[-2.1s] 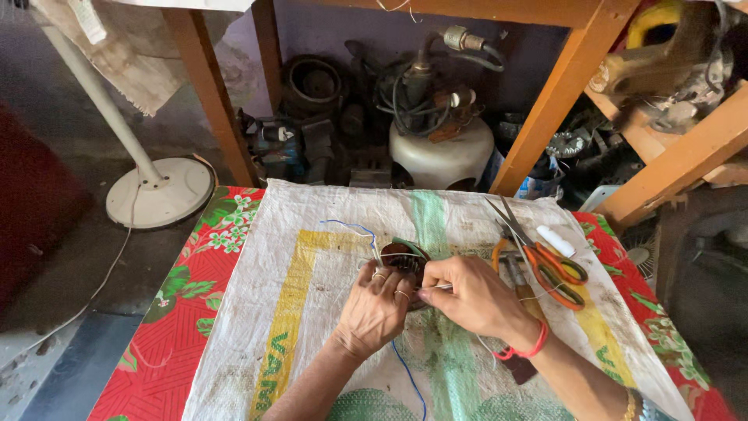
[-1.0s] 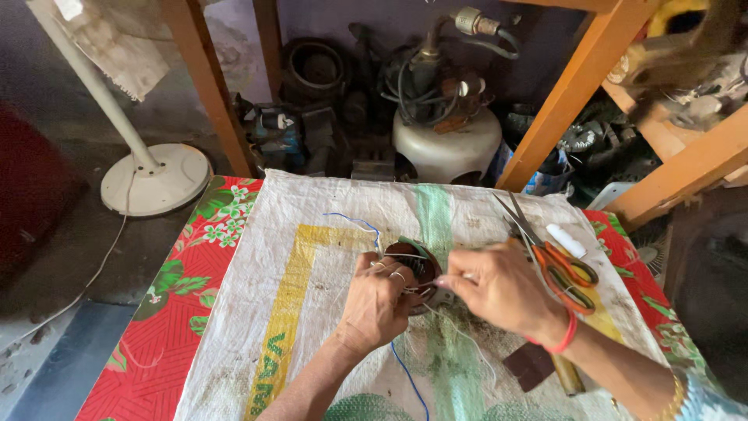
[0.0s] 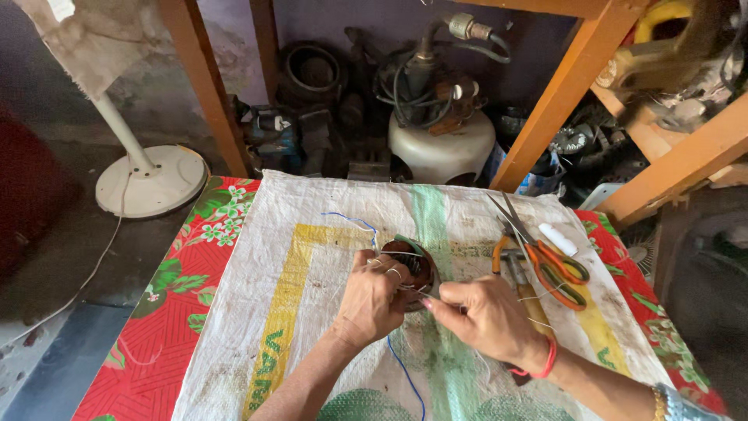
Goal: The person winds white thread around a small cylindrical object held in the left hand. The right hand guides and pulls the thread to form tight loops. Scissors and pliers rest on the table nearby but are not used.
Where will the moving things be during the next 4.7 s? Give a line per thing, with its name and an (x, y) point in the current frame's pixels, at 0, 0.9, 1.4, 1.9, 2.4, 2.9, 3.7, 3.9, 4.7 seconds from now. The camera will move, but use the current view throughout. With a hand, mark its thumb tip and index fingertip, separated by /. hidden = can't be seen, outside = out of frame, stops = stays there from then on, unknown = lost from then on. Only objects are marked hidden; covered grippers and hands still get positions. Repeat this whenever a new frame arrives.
white thread: (423, 297) (450, 330) (436, 315) (438, 317) (440, 318) (441, 317) (451, 329) (458, 328) (453, 315)
left hand: (405, 295)/(408, 283) (407, 295)/(410, 282) (405, 294)/(408, 283) (405, 295)/(408, 281) (407, 294)/(412, 274) (405, 296)/(413, 275) (405, 293)/(410, 275) (406, 290)/(411, 273) (396, 271)/(390, 262)
right hand: (431, 305)/(461, 314) (448, 406)/(444, 387) (423, 288)/(431, 264) (425, 288)/(431, 279) (431, 282)/(434, 278) (432, 281)/(434, 277) (510, 305)/(508, 293) (506, 301)/(501, 292) (473, 284)/(483, 286)

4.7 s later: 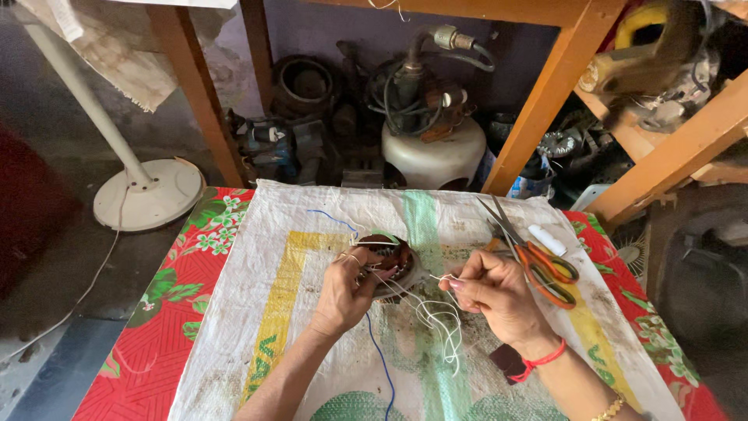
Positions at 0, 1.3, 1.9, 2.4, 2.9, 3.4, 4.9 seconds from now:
right hand: (458, 283)/(467, 285) (427, 273)/(425, 266) (435, 260)/(426, 258) (432, 266)/(429, 265) (439, 277)/(438, 272) (445, 290)/(441, 285) (450, 285)/(446, 280)

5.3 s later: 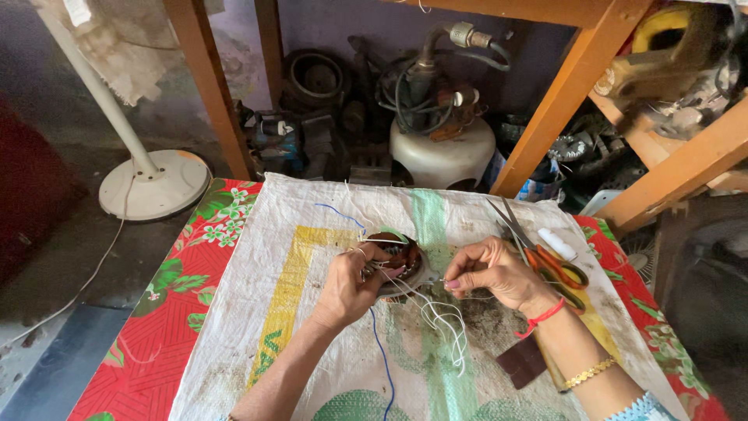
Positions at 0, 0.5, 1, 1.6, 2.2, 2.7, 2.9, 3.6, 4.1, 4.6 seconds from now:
small round motor stator with copper windings: (392, 261) (403, 266) stops
white thread: (438, 311) (440, 325) (441, 328) (436, 322) (438, 259) (446, 295) (425, 310) (429, 287) (521, 266) (469, 306)
left hand: (395, 271)/(387, 261) (402, 298)/(407, 285) stops
right hand: (455, 286)/(453, 282) (430, 307)/(436, 295) (435, 297)/(406, 259) (426, 296)/(409, 272) (487, 216)/(488, 212) (493, 273)/(489, 270) (424, 326)/(435, 302) (443, 288)/(432, 280) (675, 238)/(629, 245) (724, 267)/(715, 267)

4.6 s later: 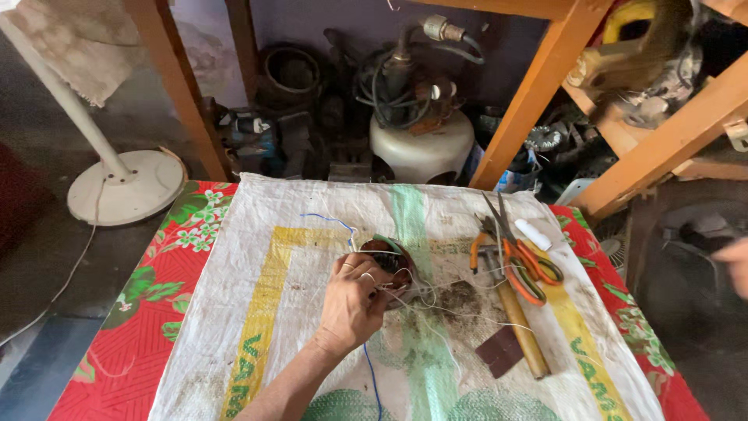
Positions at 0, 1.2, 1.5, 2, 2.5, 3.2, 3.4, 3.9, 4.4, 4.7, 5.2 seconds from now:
white thread: (450, 299) (462, 294) (472, 301) (465, 301) (451, 299) (545, 302) (545, 283) (423, 300) (480, 319) (474, 312) (418, 306)
right hand: (689, 252)/(680, 252) (547, 300)/(543, 292) (560, 331)/(552, 303) (533, 303)/(549, 306) (505, 252)/(512, 207) (720, 333)/(692, 322) (593, 317)/(579, 304) (430, 317)/(440, 302) (598, 369)/(612, 373) (530, 287)/(543, 255) (428, 309)/(432, 304)

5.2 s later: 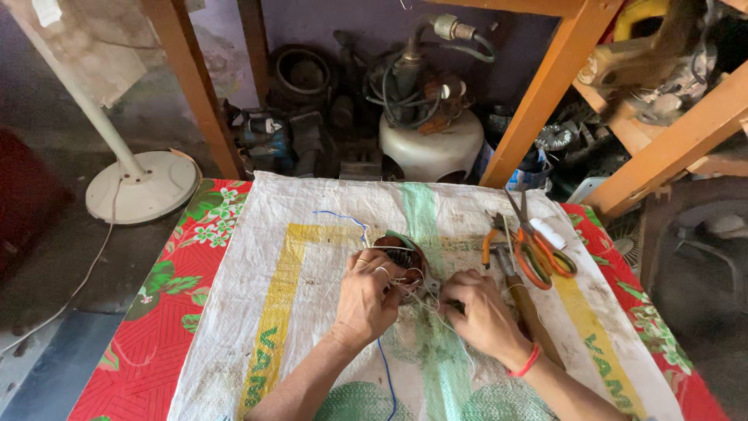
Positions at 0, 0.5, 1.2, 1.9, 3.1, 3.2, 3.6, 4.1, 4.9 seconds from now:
white thread: (430, 302) (494, 295) (434, 306) (468, 307) (418, 292) (423, 297) (441, 297) (424, 286) (411, 288)
right hand: (440, 305)/(444, 300) (604, 323)/(592, 324) (442, 318)/(448, 312) (490, 275)/(493, 266) (427, 301)/(428, 298) (420, 315)/(428, 324) (436, 273)/(422, 291) (437, 268)/(422, 276) (427, 283)/(425, 273)

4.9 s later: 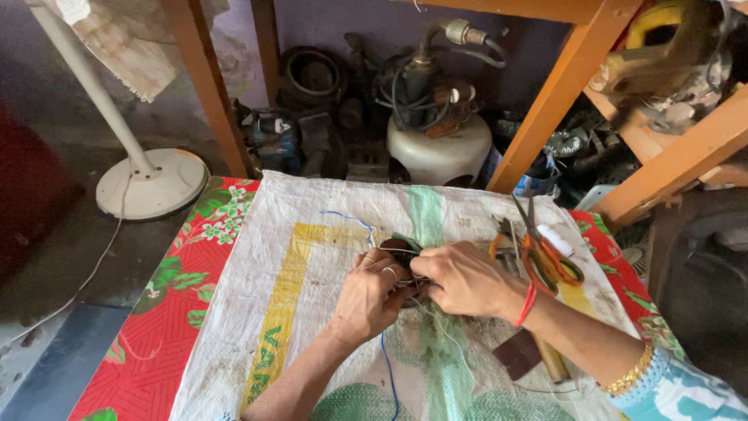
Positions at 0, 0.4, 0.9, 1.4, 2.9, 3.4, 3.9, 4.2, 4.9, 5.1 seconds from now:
white thread: (416, 290) (417, 288) (421, 290) (420, 287) (429, 281) (433, 285) (425, 296) (423, 294) (423, 287) (418, 291)
left hand: (407, 294)/(404, 279) (400, 295)/(407, 277) (399, 295)/(408, 278) (416, 298)/(407, 274) (403, 295)/(407, 278) (399, 296)/(408, 278) (395, 296)/(405, 283) stops
right hand: (433, 285)/(431, 275) (427, 299)/(432, 290) (435, 291)/(439, 285) (437, 284)/(443, 282) (440, 284)/(442, 279) (440, 290)/(440, 284) (438, 310)/(448, 307) (436, 309)/(444, 309) (435, 295)/(452, 289) (432, 316)/(451, 321)

